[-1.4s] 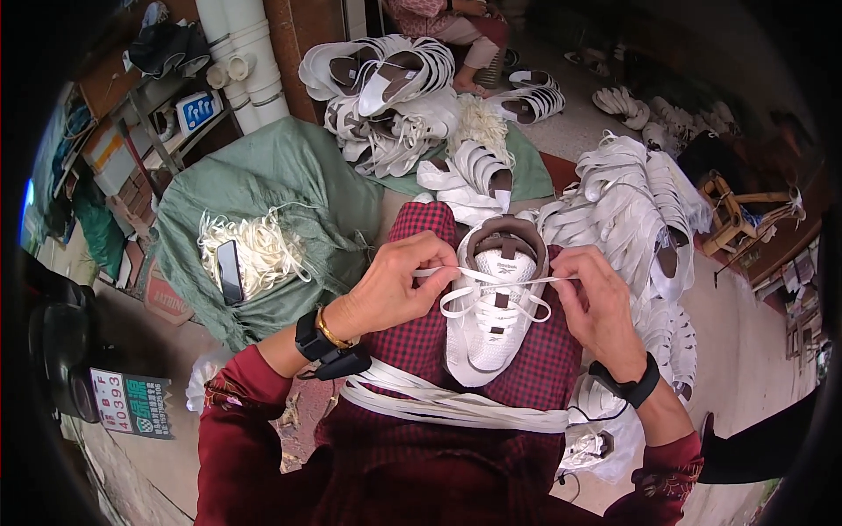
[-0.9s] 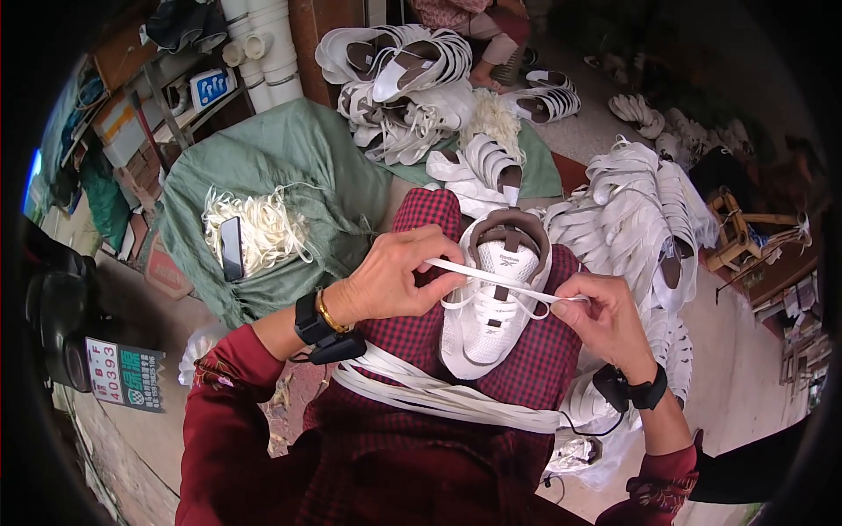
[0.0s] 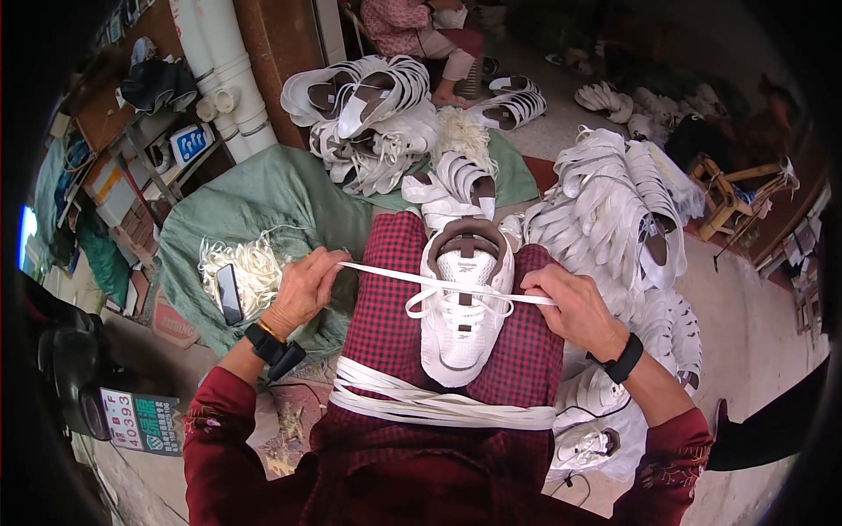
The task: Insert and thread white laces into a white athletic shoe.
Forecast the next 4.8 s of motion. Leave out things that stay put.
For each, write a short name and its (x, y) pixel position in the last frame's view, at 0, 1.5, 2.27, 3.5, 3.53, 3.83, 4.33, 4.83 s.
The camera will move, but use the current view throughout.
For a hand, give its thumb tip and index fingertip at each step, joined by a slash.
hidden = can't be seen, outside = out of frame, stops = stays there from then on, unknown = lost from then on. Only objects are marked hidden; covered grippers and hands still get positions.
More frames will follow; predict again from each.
stack of white shoe uppers: (464, 305) (465, 303) (460, 306) (464, 318) (463, 315) (456, 320) (457, 318) (459, 309)
white shoelace: (460, 288) (461, 286) (465, 288) (471, 294) (472, 291) (447, 292) (437, 287) (464, 291)
left hand: (339, 267)/(345, 255) (307, 263)/(311, 255) (403, 256)/(413, 243) (436, 273)/(457, 245) (434, 277)/(458, 249) (435, 284)/(444, 265) (444, 275)/(442, 261) (409, 279)/(430, 248)
right hand: (534, 297)/(529, 283) (589, 279)/(582, 268) (521, 275)/(524, 268) (513, 273)/(506, 254) (516, 279)/(506, 259) (489, 264)/(466, 245) (462, 260)/(462, 247) (531, 273)/(516, 238)

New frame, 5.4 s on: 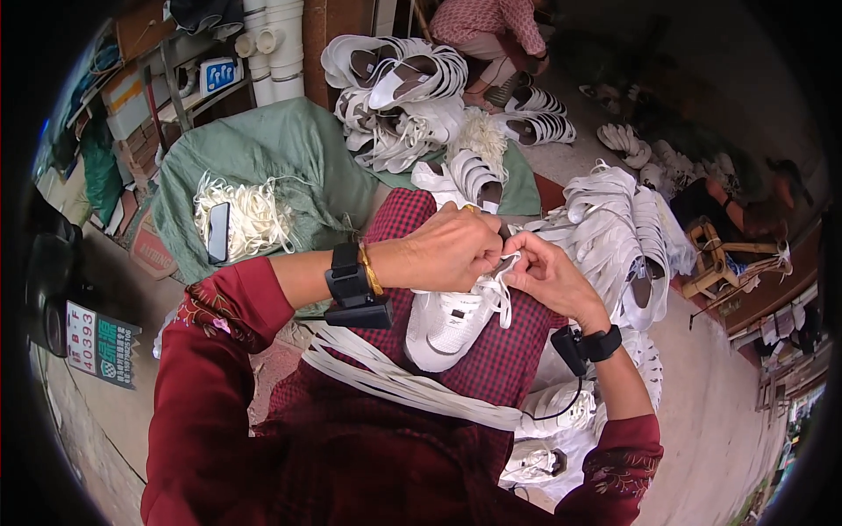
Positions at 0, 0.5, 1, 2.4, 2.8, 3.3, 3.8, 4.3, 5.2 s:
stack of white shoe uppers: (454, 309) (453, 300) (436, 289) (435, 285) (547, 271) (619, 479) (562, 466) (546, 456) (545, 454)
white shoelace: (489, 285) (454, 277) (509, 269) (443, 273) (569, 246) (613, 475) (567, 457) (550, 448) (570, 446)
left hand: (482, 262)/(478, 260) (400, 233)/(408, 207) (394, 249)/(401, 241) (435, 207)/(448, 224) (586, 122)/(578, 158) (659, 373)/(623, 366) (598, 417)/(563, 386) (578, 455)/(566, 407) (517, 412)/(526, 371)
right hand: (504, 280)/(506, 260) (485, 254)/(493, 238) (523, 255)/(524, 242) (492, 270)/(469, 281) (665, 317)/(608, 273) (620, 490)/(618, 468) (578, 478)/(569, 465) (561, 471)/(550, 468) (579, 444)/(587, 438)

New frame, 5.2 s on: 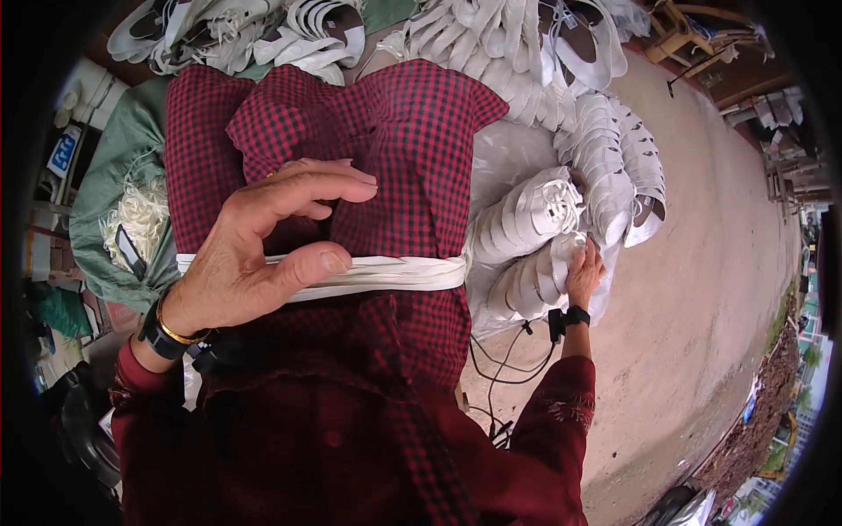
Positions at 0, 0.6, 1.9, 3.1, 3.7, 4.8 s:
stack of white shoe uppers: (542, 276) (536, 292) stops
stack of white shoe uppers: (326, 24) (326, 24) (350, 9) (279, 132) (246, 146) (268, 147)
loose bunch of white shoe uppers: (300, 54) (300, 54) (279, 49) (245, 68) stops
left hand: (346, 275)/(364, 195) (155, 46)/(175, 40) (272, 70)/(276, 74) (213, 121)/(238, 102) (205, 115)/(207, 82) (237, 75)/(235, 54)
right hand: (583, 252)/(591, 241) (621, 150)/(615, 148) (345, 14)/(363, 9) (344, 157)/(352, 165) (264, 56)/(272, 49) (279, 80)/(279, 58)

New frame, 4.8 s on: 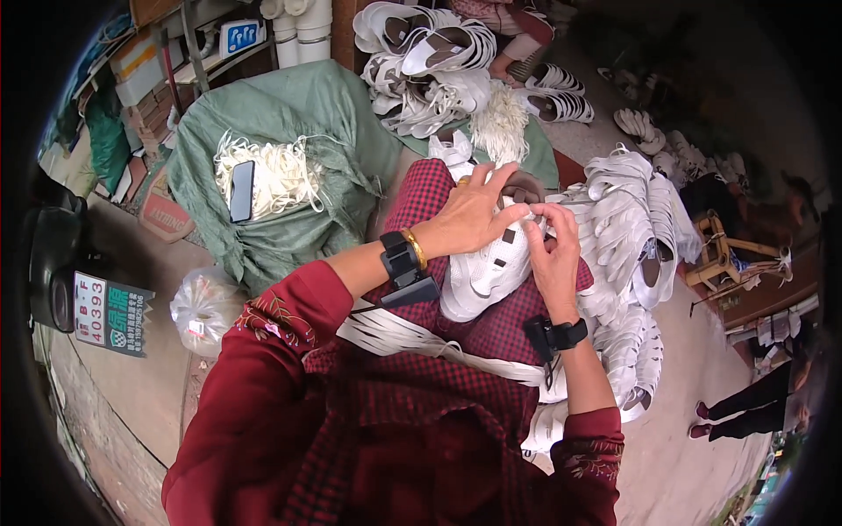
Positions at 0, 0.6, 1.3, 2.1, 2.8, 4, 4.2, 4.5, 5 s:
left hand: (520, 204)/(504, 172) (527, 221)/(527, 193) (491, 211)/(488, 205) (519, 192)/(504, 186) (361, 293)/(355, 303) (363, 295)/(361, 298) (363, 297)/(363, 298) (360, 293)/(359, 296) (306, 319)/(311, 306)
right hand: (531, 226)/(537, 211) (528, 205)/(539, 213) (544, 208)/(541, 206) (533, 208)/(533, 195) (559, 396)/(551, 398) (621, 350)/(615, 355) (624, 358)/(618, 363) (613, 433)/(606, 435) outside

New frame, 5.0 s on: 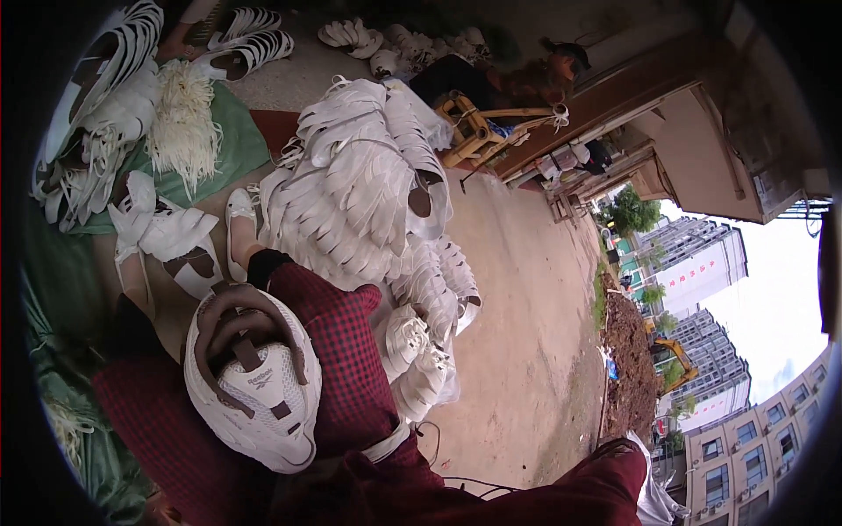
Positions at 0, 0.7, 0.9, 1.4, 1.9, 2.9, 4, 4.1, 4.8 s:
stack of white shoe uppers: (253, 375) (253, 375) (253, 375) (257, 372) (266, 392) (279, 403) (279, 403) (279, 403) (270, 389)
white shoelace: hidden hidden hidden hidden hidden (273, 240) (315, 446) (315, 446) (268, 351)
left hand: (191, 513)/(177, 496) (179, 496)/(175, 495) (214, 461)/(191, 432) (225, 324)/(186, 265) (231, 394)/(192, 347) unknown
right hand: (531, 498)/(524, 498) (480, 454)/(475, 456) (414, 423)/(412, 424) (300, 339)/(281, 301) (319, 452)/(315, 438) (436, 235)/(435, 235) (351, 465)/(322, 464) (350, 470)/(328, 468) (294, 370)/(291, 361)

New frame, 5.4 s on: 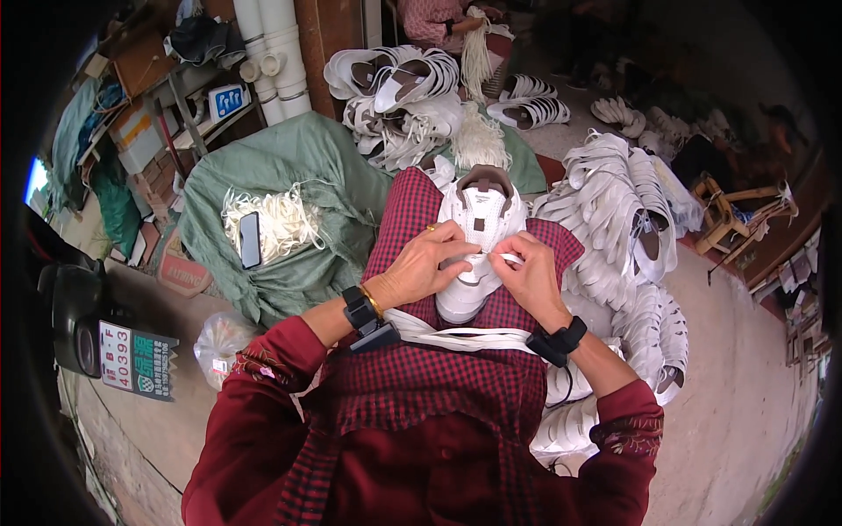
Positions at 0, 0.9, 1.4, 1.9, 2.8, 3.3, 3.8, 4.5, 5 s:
white shoelace: (484, 258) (475, 251) (477, 252) (479, 256) (457, 242) stops
left hand: (465, 270)/(478, 249) (466, 256)/(469, 247) (466, 254)/(466, 248) (460, 255)/(456, 250) (345, 180)/(344, 165) (467, 203)/(464, 183) (469, 203)/(461, 185) (463, 211)/(458, 187) (463, 214)/(456, 185)
right hand: (495, 256)/(500, 254) (485, 255)/(484, 244) (491, 258)/(490, 250) (485, 258)/(487, 246) (508, 218)/(520, 198) (478, 217)/(500, 195) (478, 210)/(494, 189) (478, 226)/(491, 200) (482, 232)/(489, 200)

